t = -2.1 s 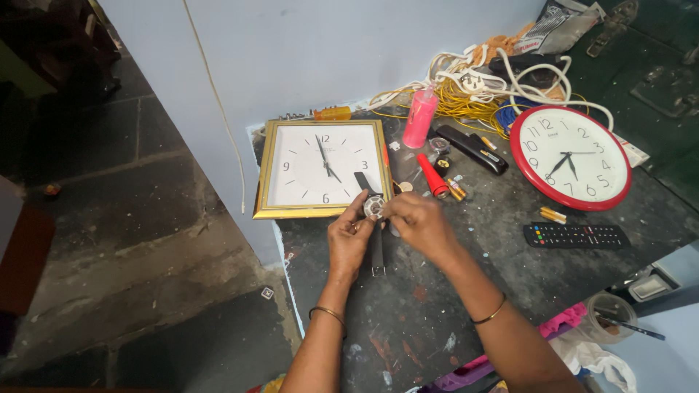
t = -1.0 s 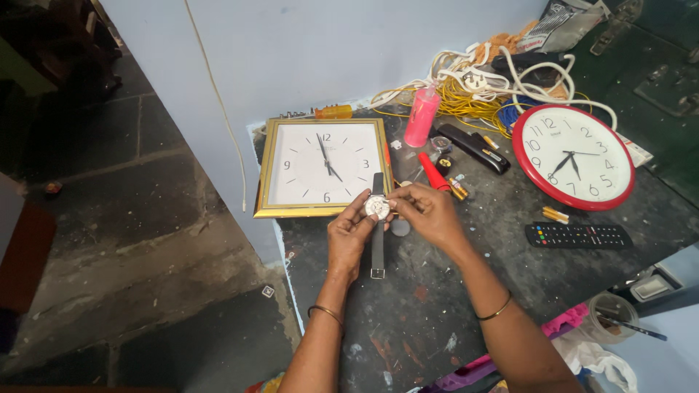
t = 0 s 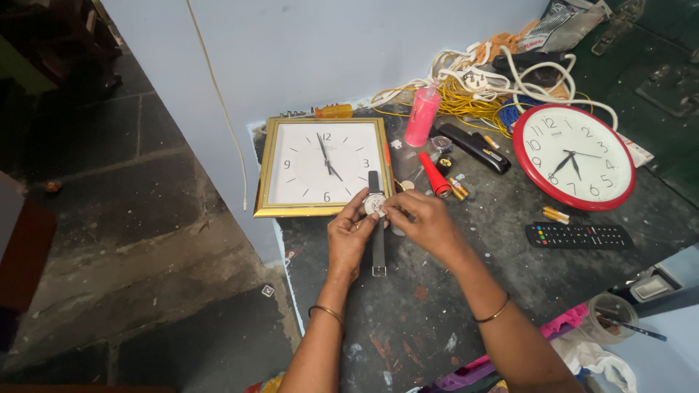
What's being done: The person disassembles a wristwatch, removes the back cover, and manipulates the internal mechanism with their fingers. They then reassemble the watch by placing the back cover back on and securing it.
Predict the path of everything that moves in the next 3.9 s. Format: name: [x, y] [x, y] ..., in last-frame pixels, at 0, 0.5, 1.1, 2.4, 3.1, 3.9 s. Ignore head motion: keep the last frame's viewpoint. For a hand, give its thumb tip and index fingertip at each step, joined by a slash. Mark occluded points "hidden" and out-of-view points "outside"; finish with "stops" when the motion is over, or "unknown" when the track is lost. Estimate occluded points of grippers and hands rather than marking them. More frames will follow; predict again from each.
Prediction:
right hand: [388, 211]/[389, 205] [385, 211]/[387, 206] [382, 209]/[381, 208] [385, 213]/[382, 205] [381, 211]/[380, 206] [397, 192]/[392, 191]

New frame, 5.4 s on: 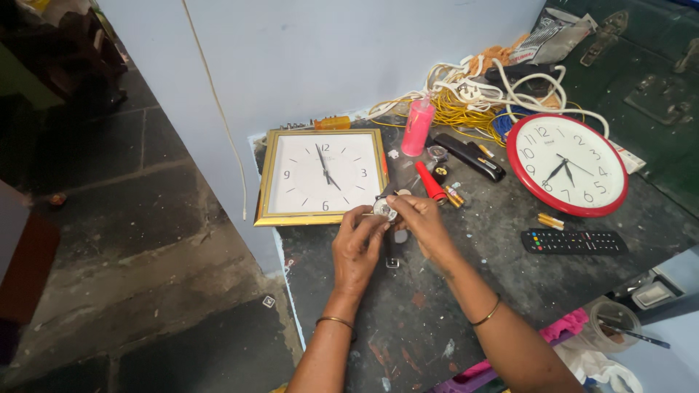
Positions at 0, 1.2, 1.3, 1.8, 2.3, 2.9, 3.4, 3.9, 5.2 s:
wristwatch with black strap: [384, 210] [384, 209] [383, 208] [382, 209] [382, 208] [373, 213] [371, 213] stops
left hand: [384, 226]/[381, 218] [383, 227]/[382, 214] [380, 227]/[381, 213] [382, 226]/[378, 215] [381, 225]/[367, 203] [370, 221]/[361, 204] [371, 221]/[360, 205] [370, 222]/[360, 206] [363, 223]/[356, 206]
right hand: [392, 200]/[385, 211] [393, 201]/[384, 204] [393, 202]/[384, 205] [392, 200]/[382, 206] [393, 199]/[381, 205] [379, 209]/[377, 204] [379, 210]/[379, 203] [377, 212]/[376, 205] [373, 215]/[373, 206]

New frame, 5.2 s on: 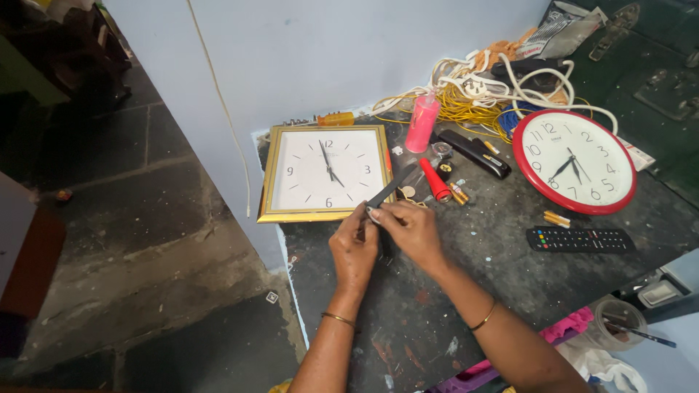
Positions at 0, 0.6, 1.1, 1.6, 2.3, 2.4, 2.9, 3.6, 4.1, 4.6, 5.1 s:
left hand: [368, 221]/[361, 203] [375, 221]/[364, 200] [376, 221]/[363, 205] [375, 221]/[363, 204] [371, 223]/[362, 203] [374, 224]/[363, 202] [374, 222]/[364, 205] [372, 221]/[362, 204] [374, 219]/[363, 203] [367, 218]/[362, 201] [386, 225]/[370, 194]
right hand: [378, 213]/[378, 204] [382, 210]/[380, 207] [380, 211]/[378, 210] [379, 213]/[379, 208] [380, 211]/[379, 206] [382, 210]/[380, 208] [379, 211]/[379, 208] [375, 215]/[376, 206] [375, 215]/[375, 206] [377, 215]/[377, 207] [393, 202]/[386, 202]

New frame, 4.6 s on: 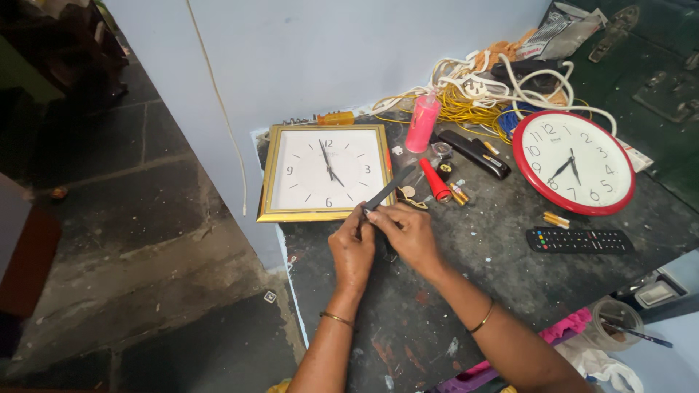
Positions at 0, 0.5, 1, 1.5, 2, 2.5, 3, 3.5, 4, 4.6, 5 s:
left hand: [365, 219]/[360, 202] [384, 225]/[368, 194] [382, 224]/[371, 194] [373, 220]/[370, 199] stops
right hand: [376, 216]/[375, 207] [391, 203]/[384, 202] [390, 205]/[386, 201] [388, 206]/[387, 204] [387, 207]/[387, 203] [386, 208]/[386, 205] [384, 209]/[384, 205] [385, 208]/[381, 209] [384, 210]/[380, 208] [379, 213]/[377, 214] [380, 214]/[377, 215]

